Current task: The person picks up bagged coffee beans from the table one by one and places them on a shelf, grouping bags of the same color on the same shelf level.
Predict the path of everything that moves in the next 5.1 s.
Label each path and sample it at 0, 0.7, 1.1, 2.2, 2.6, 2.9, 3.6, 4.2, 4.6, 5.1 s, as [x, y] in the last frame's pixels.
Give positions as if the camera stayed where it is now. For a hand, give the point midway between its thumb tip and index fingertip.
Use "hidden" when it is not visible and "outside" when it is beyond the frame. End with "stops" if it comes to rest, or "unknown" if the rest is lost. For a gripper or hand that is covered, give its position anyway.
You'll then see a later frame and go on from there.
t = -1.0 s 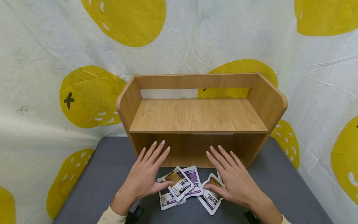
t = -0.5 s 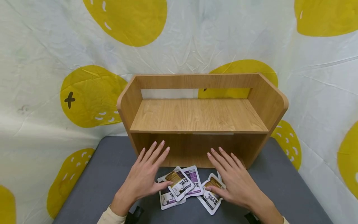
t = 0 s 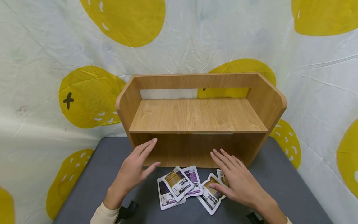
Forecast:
yellow and white coffee bag: [211, 194] [211, 194] [211, 194] [211, 194] [211, 194] [211, 194] [211, 195] [211, 195] [216, 192] [216, 187]
left hand: [160, 153] [122, 126] [123, 120] [126, 118] stops
right hand: [214, 171] [224, 173] [228, 174] [235, 173] [232, 178] [228, 179] [217, 188] [217, 189] [220, 182] [220, 185]

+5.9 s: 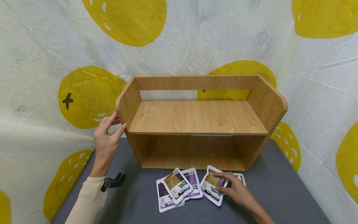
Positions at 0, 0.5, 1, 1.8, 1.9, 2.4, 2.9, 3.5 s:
yellow and white coffee bag: [215, 185] [215, 185] [214, 185] [216, 183] [217, 181] [217, 175] [216, 170] [214, 166]
right hand: [218, 183] [219, 180] [217, 183] [220, 178] [222, 177] [224, 170] [223, 165] [222, 162]

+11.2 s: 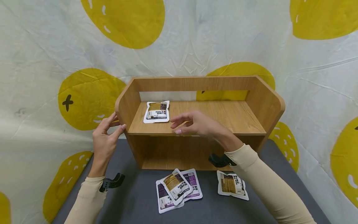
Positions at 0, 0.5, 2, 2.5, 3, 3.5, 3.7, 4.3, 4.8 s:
right hand: [176, 128] [179, 147] [182, 173] [179, 176] [177, 179] [175, 182] [173, 183] [175, 182] [178, 180]

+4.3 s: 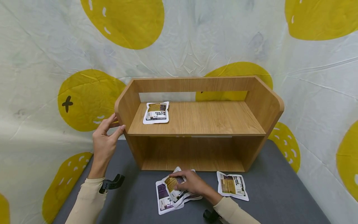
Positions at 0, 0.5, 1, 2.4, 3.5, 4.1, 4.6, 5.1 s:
yellow and white coffee bag: [177, 187] [178, 187] [178, 188] [179, 187] [179, 181] [179, 174] [179, 168] [182, 160]
right hand: [175, 183] [178, 181] [179, 182] [182, 181] [183, 175] [184, 168] [185, 162] [188, 153]

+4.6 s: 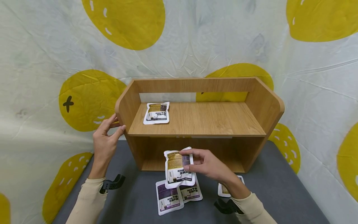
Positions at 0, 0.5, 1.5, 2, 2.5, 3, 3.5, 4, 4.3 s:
yellow and white coffee bag: [180, 168] [182, 160] [187, 137] [187, 129] [187, 121] [185, 118] [183, 114] stops
right hand: [185, 162] [188, 154] [193, 130] [193, 122] [193, 114] [190, 111] [189, 106] stops

